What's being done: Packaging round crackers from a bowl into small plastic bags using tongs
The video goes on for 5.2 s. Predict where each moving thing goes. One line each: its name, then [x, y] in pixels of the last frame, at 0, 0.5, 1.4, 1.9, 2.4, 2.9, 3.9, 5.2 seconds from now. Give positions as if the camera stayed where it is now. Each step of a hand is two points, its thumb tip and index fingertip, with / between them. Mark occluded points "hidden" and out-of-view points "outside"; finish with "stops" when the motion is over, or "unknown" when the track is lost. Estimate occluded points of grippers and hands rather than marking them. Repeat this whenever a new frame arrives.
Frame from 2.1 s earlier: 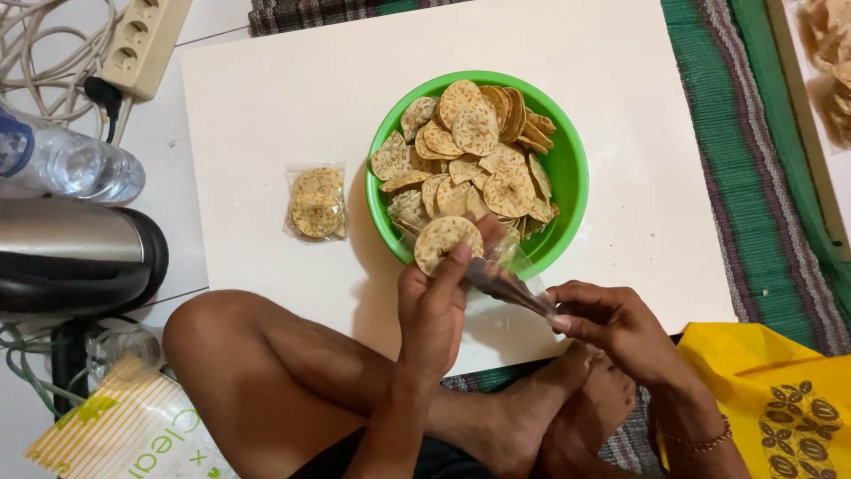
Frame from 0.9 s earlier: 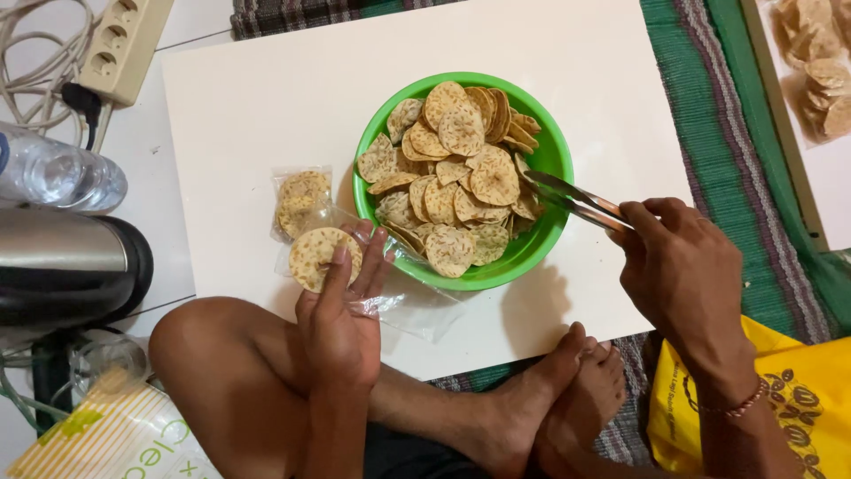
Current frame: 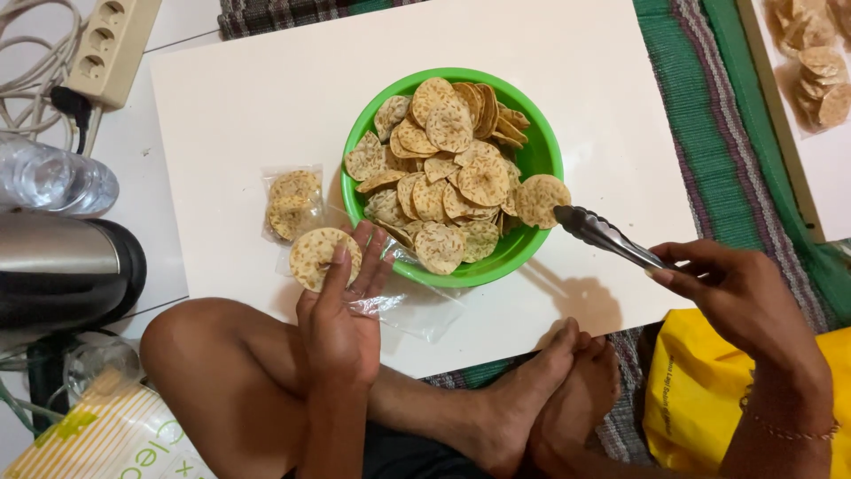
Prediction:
metal tongs: [617, 242] [596, 288] [540, 311] [538, 312] [530, 309] [525, 300] [518, 295] [518, 290]
clear plastic bag of crackers: [356, 273] [381, 257] [428, 262] [426, 263] [435, 266] [451, 277] [452, 277] [461, 270]
round cracker: [541, 201] [532, 247] [472, 284] [474, 285] [466, 282] [466, 270] [459, 264] [461, 259]
left hand: [338, 257]/[351, 233] [359, 236]/[376, 213] [413, 248]/[435, 229] [405, 247]/[418, 218] [414, 250]/[432, 236] [442, 268]/[457, 264] [427, 269]/[427, 290] [452, 280]/[480, 275]
right hand: [657, 281]/[660, 263] [635, 322]/[620, 303] [583, 339]/[565, 320] [576, 338]/[559, 323] [574, 333]/[555, 321] [567, 326]/[551, 310] [561, 325]/[545, 307] [557, 323]/[540, 305]

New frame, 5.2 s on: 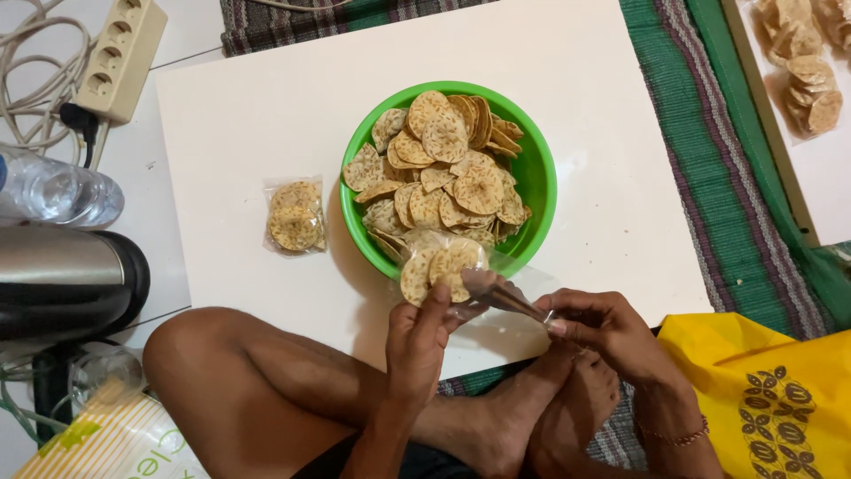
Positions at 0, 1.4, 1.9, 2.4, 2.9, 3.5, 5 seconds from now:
metal tongs: [513, 299] [515, 302] [512, 308] [512, 311] [506, 321] [505, 326] [580, 228]
clear plastic bag of crackers: [455, 279] [460, 286] [456, 286] [465, 284] [456, 294] [450, 295] [383, 298]
round cracker: [457, 270] [451, 275] [439, 268] [449, 268] [440, 281] [430, 279] [361, 282]
left hand: [445, 289]/[474, 284] [462, 306]/[470, 287] [443, 294]/[461, 286] [458, 300]/[477, 289] [449, 294]/[449, 252] [433, 284]/[437, 249] [367, 291]/[373, 265]
right hand: [553, 331]/[535, 315] [552, 336]/[534, 313] [556, 340]/[538, 316] [555, 338]/[537, 319] [545, 346]/[528, 328] [546, 351]/[532, 334] [618, 257]/[617, 226]

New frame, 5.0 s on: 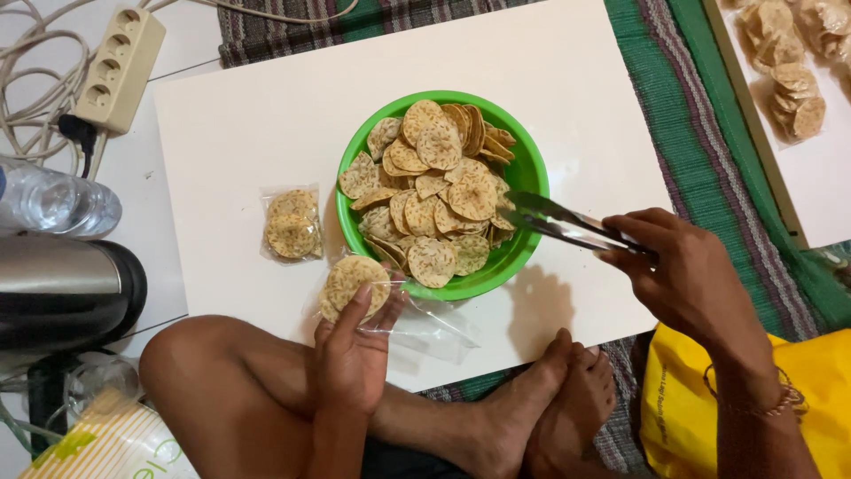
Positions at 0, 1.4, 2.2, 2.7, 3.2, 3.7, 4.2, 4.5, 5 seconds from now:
metal tongs: [574, 229] [558, 249] [547, 256] [585, 297] [559, 310] [548, 298] [517, 305] [514, 305] [511, 322]
clear plastic bag of crackers: [380, 301] [352, 315] [363, 305] [385, 257] [385, 258] [412, 264] [432, 276] [433, 276] [402, 286]
round cracker: [358, 285] [325, 299] [338, 285] [362, 239] [359, 239] [394, 251] [421, 255] [420, 254] [384, 266]
round cracker: [468, 253] [468, 253] [477, 254] [515, 275] [485, 291] [482, 278] [452, 288] [450, 288] [416, 303]
left hand: [364, 294]/[369, 268] [329, 308]/[338, 288] [342, 293]/[354, 276] [367, 254]/[383, 291] [363, 250]/[378, 237] [399, 264]/[406, 286] [426, 272]/[438, 256] [440, 281]/[439, 254] [412, 293]/[384, 248]
right hand: [612, 257]/[611, 226] [599, 264]/[586, 237] [631, 272]/[605, 247] [630, 326]/[615, 310] [605, 337]/[585, 321] [593, 331]/[579, 312] [565, 335]/[546, 316] [557, 333]/[541, 317] [555, 347]/[536, 330]

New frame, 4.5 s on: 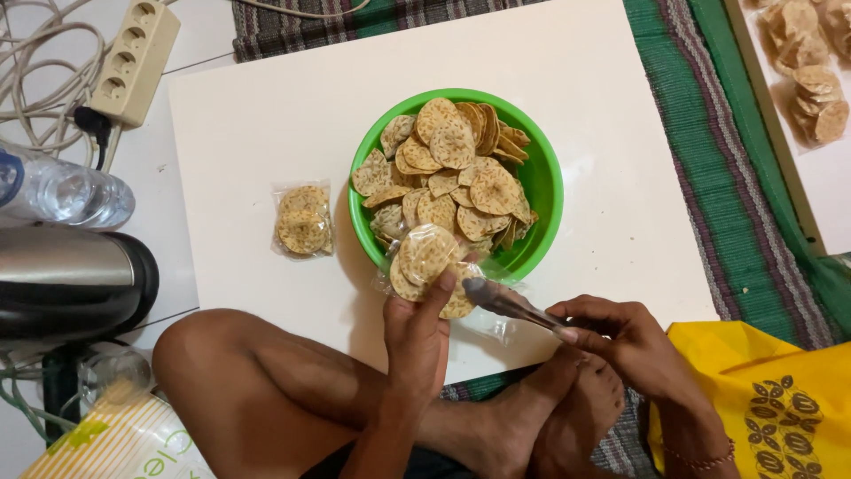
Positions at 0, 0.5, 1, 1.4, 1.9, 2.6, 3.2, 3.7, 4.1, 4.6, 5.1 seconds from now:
metal tongs: [521, 309] [518, 325] [553, 277] [506, 270] [495, 249] [471, 255] [518, 198] [570, 245] [553, 286] [547, 301] [535, 312]
clear plastic bag of crackers: [441, 277] [410, 286] [344, 296] [325, 304] [326, 312] [335, 316] [338, 309] [328, 307] [332, 306] stops
round cracker: [429, 254] [393, 266] [315, 276] [298, 285] [300, 292] [308, 295] [312, 289] [299, 289] [307, 287] stops
round cracker: [457, 290] [424, 303] [354, 309] [336, 316] [335, 324] [342, 327] [344, 320] [335, 319] [344, 316] stops
left hand: [449, 282]/[448, 255] [421, 294]/[393, 248] [341, 299]/[328, 259] [325, 305]/[310, 265] [325, 311]/[318, 276] [328, 317]/[327, 292] [335, 309]/[328, 280] [327, 308]/[314, 278] [335, 305]/[329, 276] stops
right hand: [565, 338]/[549, 322] [562, 351]/[544, 334] [603, 311]/[583, 270] [536, 291]/[530, 256] [536, 270]/[526, 240] [514, 267]/[506, 247] [565, 210]/[565, 187] [599, 277]/[596, 238] [598, 324]/[585, 318] [581, 324]/[565, 326] [559, 327]/[546, 332]

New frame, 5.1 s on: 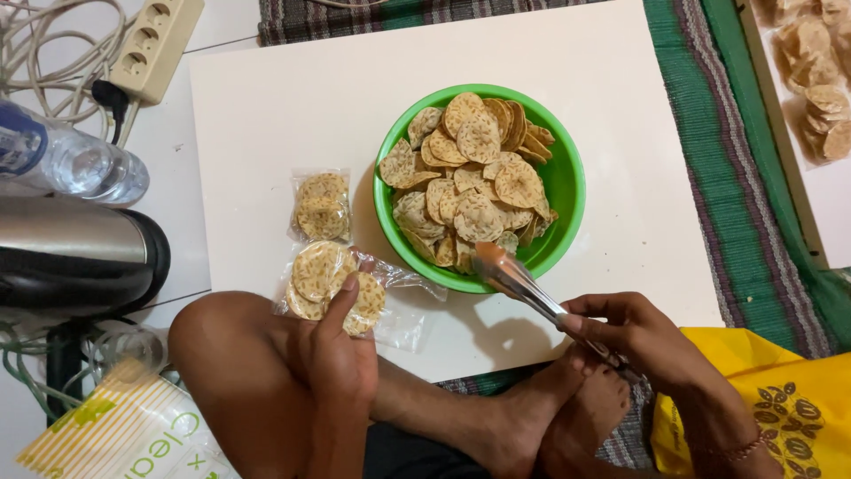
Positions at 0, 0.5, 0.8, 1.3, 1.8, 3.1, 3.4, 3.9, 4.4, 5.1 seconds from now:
metal tongs: [545, 306] [540, 286] [545, 296] [539, 334] [514, 323] [512, 327] [516, 314] [515, 326] [558, 215] [528, 205]
clear plastic bag of crackers: [348, 290] [356, 291] [354, 281] [369, 269] [414, 273] [425, 276] [429, 278] [418, 277] [417, 278] [460, 279]
round cracker: [324, 270] [330, 268] [330, 257] [344, 239] [393, 246] [403, 256] [408, 255] [399, 256] [399, 254] hidden
round cracker: [359, 302] [363, 302] [362, 291] [373, 275] [415, 292] hidden hidden hidden hidden hidden
round cracker: [479, 220] [474, 214] [477, 237] [471, 298] [450, 286] [440, 282] [443, 285] [430, 282] [428, 284] hidden
left hand: [351, 290]/[343, 264] [355, 288]/[347, 254] [352, 276]/[345, 238] [363, 257]/[360, 221] [415, 271]/[410, 232] [437, 284]/[425, 251] [444, 286]/[427, 254] [439, 287]/[417, 248] [436, 284]/[418, 250] [495, 312]/[482, 272]
right hand: [569, 322]/[555, 326] [556, 308]/[547, 306] [567, 327]/[552, 310] [571, 366]/[556, 349] [549, 356]/[536, 340] [544, 362]/[528, 333] [557, 352]/[542, 332] [556, 364]/[537, 336] [566, 255]/[590, 212] [516, 340]/[498, 250]

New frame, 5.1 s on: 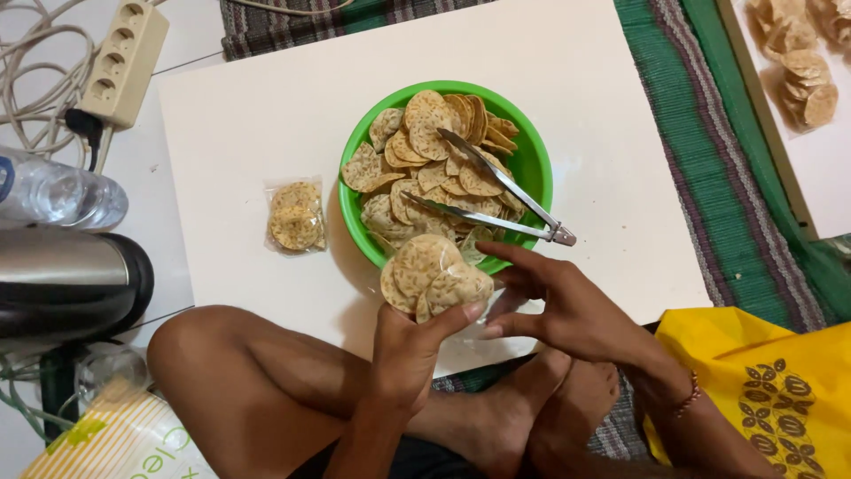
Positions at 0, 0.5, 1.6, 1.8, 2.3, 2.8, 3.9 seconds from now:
clear plastic bag of crackers: [436, 281] [439, 288] [478, 329] [480, 329] [481, 325] [478, 336] [237, 230]
left hand: [471, 312]/[460, 272] [462, 322]/[459, 267] [495, 376]/[500, 350] [497, 374]/[489, 339] [466, 351]/[446, 301] [464, 353]/[473, 334] [230, 232]/[209, 209]
right hand: [494, 339]/[473, 249] [499, 329]/[481, 308] [537, 338]/[498, 280] [512, 347]/[487, 287] [497, 333]/[488, 311] [495, 340]/[482, 312] [513, 337]/[497, 307]

